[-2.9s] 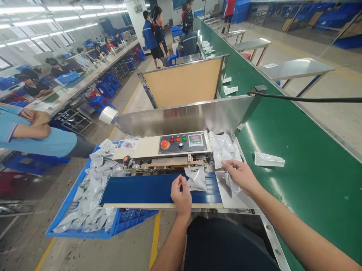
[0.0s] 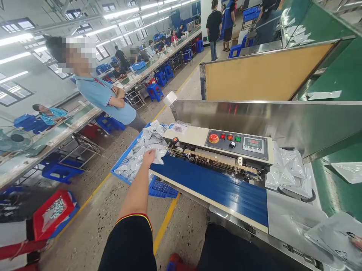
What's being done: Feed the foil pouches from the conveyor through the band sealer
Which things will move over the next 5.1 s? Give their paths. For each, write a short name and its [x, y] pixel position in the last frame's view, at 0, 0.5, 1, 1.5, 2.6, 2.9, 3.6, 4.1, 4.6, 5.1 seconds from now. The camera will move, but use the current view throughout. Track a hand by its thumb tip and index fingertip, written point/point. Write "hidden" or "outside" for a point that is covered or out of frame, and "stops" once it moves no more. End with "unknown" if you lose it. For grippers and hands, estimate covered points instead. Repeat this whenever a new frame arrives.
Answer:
white foil pouch: [158, 153] [206, 171] [283, 191] [199, 142] [199, 142] [199, 142] hidden hidden hidden hidden
white foil pouch: [348, 172] [348, 172] [348, 172] [348, 172] [348, 172] [348, 172] [346, 179] [332, 208] [265, 182] [178, 143]
left hand: [156, 149]/[156, 152] [196, 164]/[194, 166] [258, 178]/[251, 182] [221, 176]/[214, 170] [211, 174]/[207, 169] [211, 182]/[208, 182] [282, 184]/[280, 179] [289, 196]/[288, 206] [242, 170]/[239, 174] [226, 182]/[225, 180]

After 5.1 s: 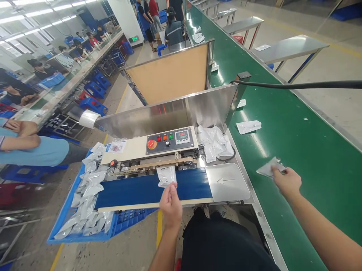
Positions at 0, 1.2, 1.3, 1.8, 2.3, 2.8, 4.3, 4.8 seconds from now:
white foil pouch: [270, 168] [165, 176] [165, 176] [165, 176] [165, 176] hidden hidden hidden
white foil pouch: hidden [203, 134] [202, 132] [219, 176] [197, 173] [168, 177] hidden hidden
white foil pouch: hidden hidden hidden hidden [211, 140] [210, 138] [196, 172] [167, 176]
white foil pouch: [249, 126] [249, 126] [249, 126] [249, 126] [249, 126] [249, 126] [249, 126] [272, 179]
left hand: [172, 186]/[174, 182] [163, 184]/[166, 181] [168, 186]/[173, 182] [212, 171]/[216, 171] [191, 162]/[193, 169] [165, 189]/[171, 203] [188, 165]/[190, 170] [151, 195]/[153, 194]
right hand: [272, 161]/[275, 170] [201, 131]/[204, 132] [204, 130]/[207, 132] [221, 173]/[222, 177] [202, 165]/[206, 170] [209, 134]/[213, 132] [206, 159]/[209, 165] [277, 165]/[276, 167]

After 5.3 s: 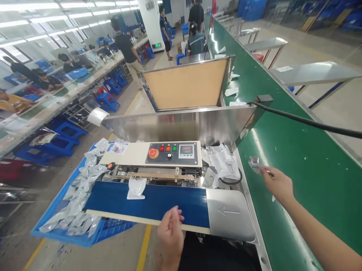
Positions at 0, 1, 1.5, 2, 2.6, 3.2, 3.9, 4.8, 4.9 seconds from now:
white foil pouch: [257, 215] [197, 200] [167, 196] [167, 196] [167, 196] hidden hidden hidden hidden
white foil pouch: [223, 158] [223, 158] [223, 158] [204, 213] [173, 193] [173, 193] [173, 193] hidden hidden
white foil pouch: hidden hidden hidden [213, 175] [211, 179] [215, 214] [120, 193] stops
white foil pouch: hidden hidden hidden hidden hidden [222, 169] [219, 166] [204, 197] [197, 197]
left hand: [175, 209]/[177, 207] [193, 184]/[192, 196] [196, 214]/[195, 202] [201, 194]/[204, 197] [170, 203]/[172, 197] [210, 197]/[214, 210] [166, 193]/[167, 191] [198, 185]/[199, 196] [192, 184]/[194, 192]

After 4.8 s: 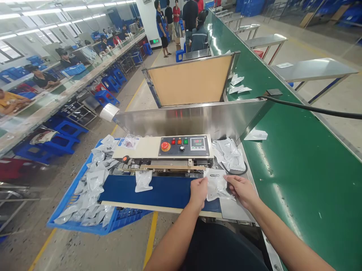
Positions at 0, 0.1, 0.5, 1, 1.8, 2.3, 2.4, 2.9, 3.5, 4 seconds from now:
white foil pouch: [216, 184] [209, 185] [183, 183] [183, 183] [183, 183] hidden hidden hidden hidden hidden
white foil pouch: [228, 149] [228, 149] [227, 148] [230, 190] [157, 179] [157, 179] [157, 179] [157, 179] hidden hidden
white foil pouch: hidden hidden hidden [224, 152] [221, 152] [224, 166] [224, 179] [221, 181] [182, 181] [182, 181]
white foil pouch: hidden hidden hidden hidden hidden hidden [237, 158] [237, 158] [236, 160] [224, 186]
left hand: [209, 174]/[210, 184] [203, 173]/[205, 182] [170, 187]/[173, 185] [221, 182]/[225, 194] [177, 190]/[174, 184] [215, 183]/[215, 177] [223, 181]/[225, 181] [211, 172]/[212, 182] [168, 188]/[171, 186] [217, 178]/[220, 179]
right hand: [222, 175]/[225, 181] [218, 170]/[221, 177] [228, 143]/[229, 144] [232, 187]/[234, 183] [221, 147]/[223, 149] [230, 166]/[232, 170] [229, 180]/[230, 183] [225, 172]/[230, 182] [238, 154]/[240, 156] [226, 183]/[224, 179]

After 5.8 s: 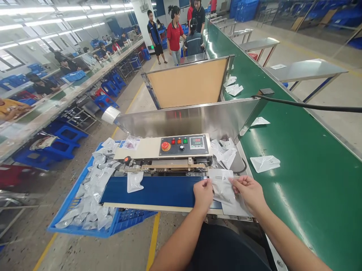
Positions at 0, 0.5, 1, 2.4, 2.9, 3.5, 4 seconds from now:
white foil pouch: [222, 185] [194, 182] [194, 182] [194, 182] hidden hidden hidden
white foil pouch: [265, 163] [265, 163] [263, 158] [180, 182] [180, 182] [180, 182] hidden
white foil pouch: hidden hidden [227, 146] [226, 145] [225, 177] [208, 180] [179, 181]
left hand: [214, 178]/[216, 182] [177, 180]/[177, 180] [185, 193]/[188, 192] [167, 195]/[169, 191] [215, 185]/[216, 179] [200, 171]/[202, 176] [169, 193]/[173, 191]
right hand: [227, 178]/[237, 181] [251, 159]/[251, 165] [263, 159]/[265, 163] [224, 143]/[227, 145] [230, 175]/[235, 181] [216, 169]/[224, 173] [211, 146]/[212, 148]

